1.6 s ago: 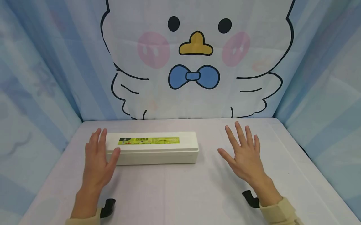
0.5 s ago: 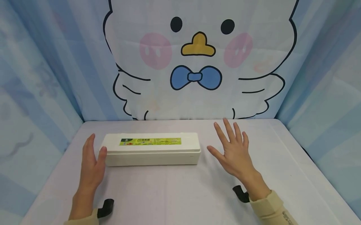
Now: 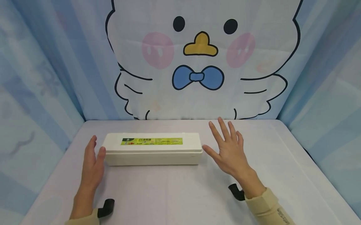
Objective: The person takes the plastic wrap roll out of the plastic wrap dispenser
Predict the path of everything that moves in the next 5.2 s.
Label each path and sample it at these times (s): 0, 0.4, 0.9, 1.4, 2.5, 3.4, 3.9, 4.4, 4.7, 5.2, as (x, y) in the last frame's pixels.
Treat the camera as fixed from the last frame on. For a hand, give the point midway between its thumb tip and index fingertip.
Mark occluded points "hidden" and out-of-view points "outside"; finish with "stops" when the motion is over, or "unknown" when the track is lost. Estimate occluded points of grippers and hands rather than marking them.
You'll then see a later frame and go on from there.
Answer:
white dispenser lid with green label: (152, 142) (152, 142) (152, 142) (152, 142) (151, 142) (150, 138) (158, 127) (167, 125) (171, 123) (181, 121)
left hand: (102, 141) (102, 143) (105, 144) (109, 145) (115, 149) (116, 149) (113, 143) (120, 141) stops
right hand: (207, 134) (201, 134) (195, 134) (187, 134) (174, 143) (175, 141) (186, 134) (196, 134) (199, 134) (209, 134)

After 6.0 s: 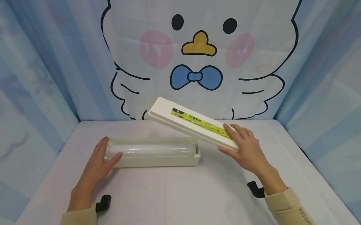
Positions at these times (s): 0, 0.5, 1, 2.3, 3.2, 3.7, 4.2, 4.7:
white dispenser lid with green label: (197, 123) (209, 124) (218, 126) (237, 139) (241, 145) (242, 146) (242, 147) (241, 148)
right hand: (222, 136) (231, 136) (240, 140) (253, 149) (257, 154) (257, 156) (256, 158) (256, 160)

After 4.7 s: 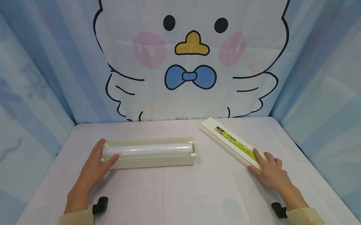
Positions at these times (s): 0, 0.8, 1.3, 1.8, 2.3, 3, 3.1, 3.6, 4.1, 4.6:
right hand: (252, 157) (236, 144) (209, 137) (186, 136) (176, 141) (175, 149) (175, 149) (175, 148) (175, 145) (174, 144)

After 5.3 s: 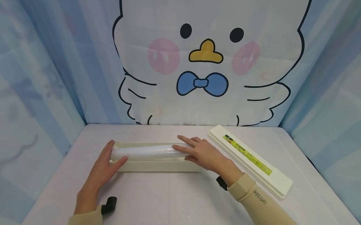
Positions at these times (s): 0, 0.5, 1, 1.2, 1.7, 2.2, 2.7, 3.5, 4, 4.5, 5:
plastic wrap roll: (156, 152) (157, 152) (157, 152) (157, 151) (160, 149) (170, 143) (179, 139) (199, 132) (209, 132) (217, 134) (222, 139)
right hand: (181, 152) (180, 153) (180, 155) (180, 154) (186, 152) (197, 148) (204, 146) (222, 144) (231, 145) (237, 147) (242, 152)

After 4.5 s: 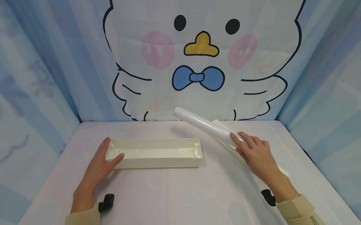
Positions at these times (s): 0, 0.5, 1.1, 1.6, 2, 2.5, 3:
plastic wrap roll: (213, 129) (218, 135) (222, 143) (223, 145) (223, 147) (221, 150) hidden
right hand: (234, 142) (238, 147) (239, 154) (240, 156) (238, 160) (236, 165) unknown

